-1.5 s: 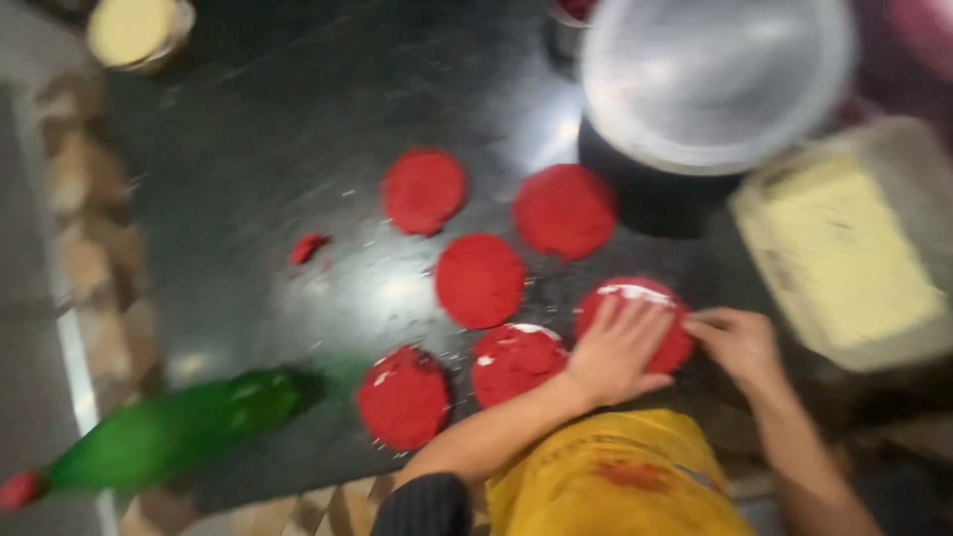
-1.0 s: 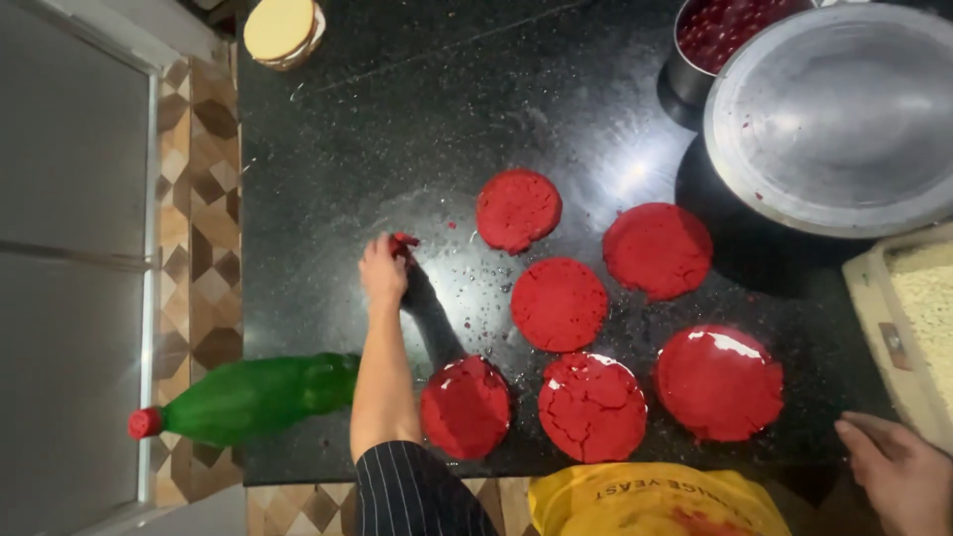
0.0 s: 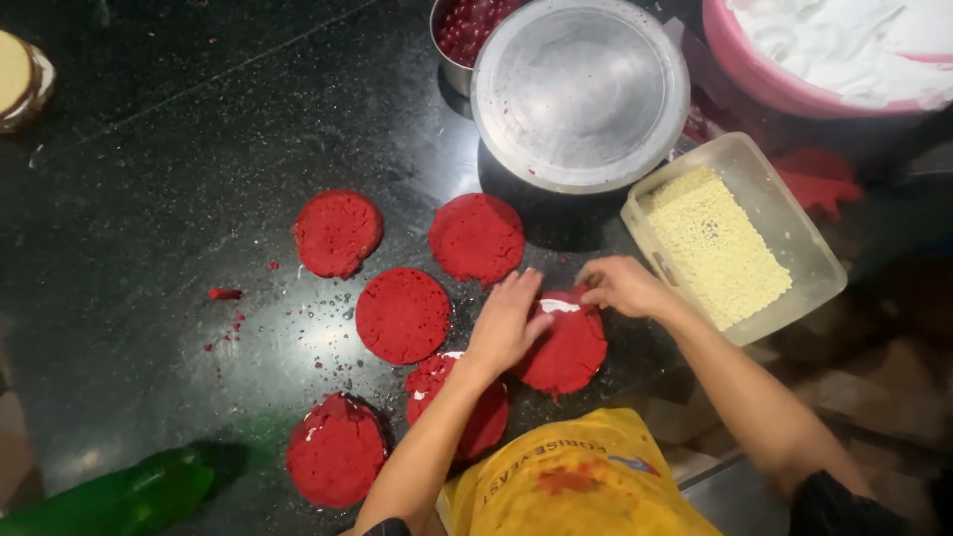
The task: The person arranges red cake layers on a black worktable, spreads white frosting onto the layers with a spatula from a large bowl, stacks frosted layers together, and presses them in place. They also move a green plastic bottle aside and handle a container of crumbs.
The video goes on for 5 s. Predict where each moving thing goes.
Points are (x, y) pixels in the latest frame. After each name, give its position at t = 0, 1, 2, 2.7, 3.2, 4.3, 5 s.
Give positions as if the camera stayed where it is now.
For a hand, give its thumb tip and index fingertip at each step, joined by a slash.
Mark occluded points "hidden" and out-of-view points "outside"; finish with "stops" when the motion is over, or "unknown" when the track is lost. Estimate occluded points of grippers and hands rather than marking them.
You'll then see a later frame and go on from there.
small red cake scrap: (225, 293) (225, 293) (551, 283) hidden hidden hidden hidden
left hand: (547, 316)/(535, 273) (279, 282)/(260, 261) (538, 291)/(546, 262) (525, 298)/(520, 288) (552, 325)/(538, 287) (530, 306)/(534, 284) (537, 304)/(541, 278)
right hand: (586, 298)/(583, 285) (595, 298)/(593, 284) (562, 283)/(558, 273) (545, 296)/(540, 291) (562, 292)/(555, 283) (562, 343)/(592, 311) (563, 340)/(593, 301)

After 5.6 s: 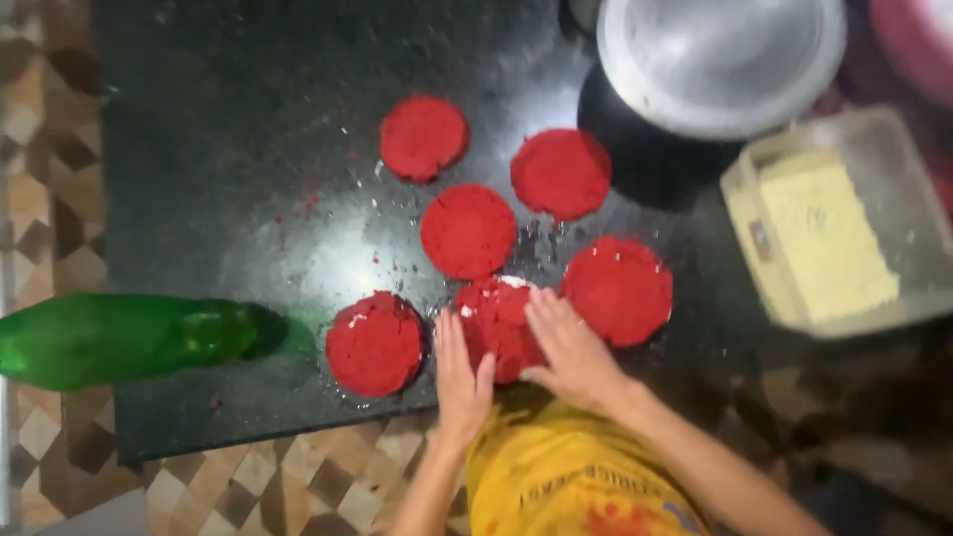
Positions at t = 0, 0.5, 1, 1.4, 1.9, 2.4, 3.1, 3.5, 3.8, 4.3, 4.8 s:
left hand: (488, 354)/(453, 316) (469, 314)/(449, 291) (478, 307)/(473, 289) (481, 314)/(471, 286) (490, 315)/(478, 275) (495, 314)/(487, 279) (505, 319)/(489, 279) (512, 329)/(491, 284) (505, 331)/(472, 280) (423, 347)/(390, 298) (11, 316)/outside
right hand: (525, 372)/(533, 303) (492, 309)/(493, 265) (492, 291)/(482, 287) (490, 299)/(493, 294) (503, 348)/(517, 304) (514, 329)/(537, 289) (502, 354)/(508, 297) (503, 377)/(502, 308) (505, 375)/(506, 304) (451, 368)/(449, 300) (440, 368)/(444, 297)

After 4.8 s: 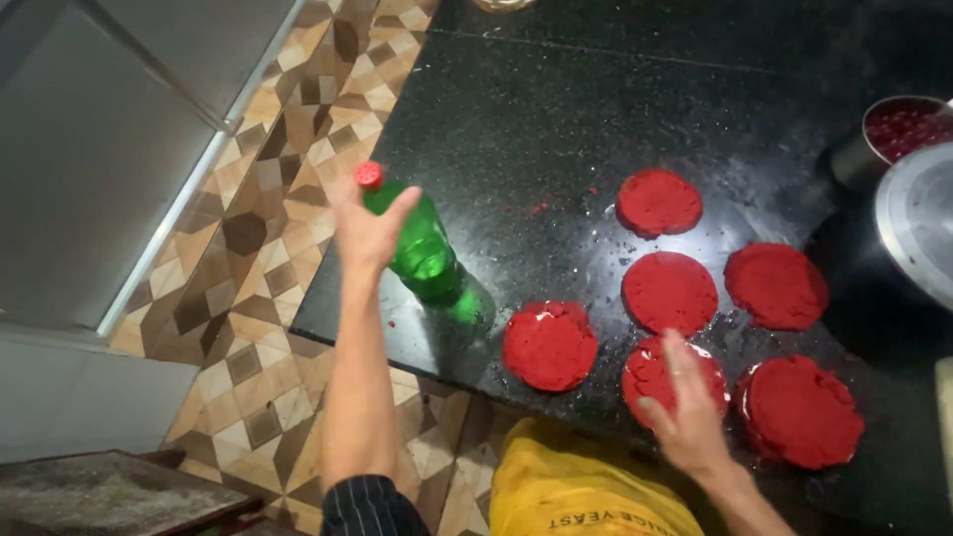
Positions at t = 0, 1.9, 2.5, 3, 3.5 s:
green plastic bottle with red cap: (412, 234) outside outside outside outside
left hand: (409, 186)/(341, 162) (731, 387)/(800, 416) (747, 420)/(795, 455) (883, 428)/outside (887, 436)/(944, 480)

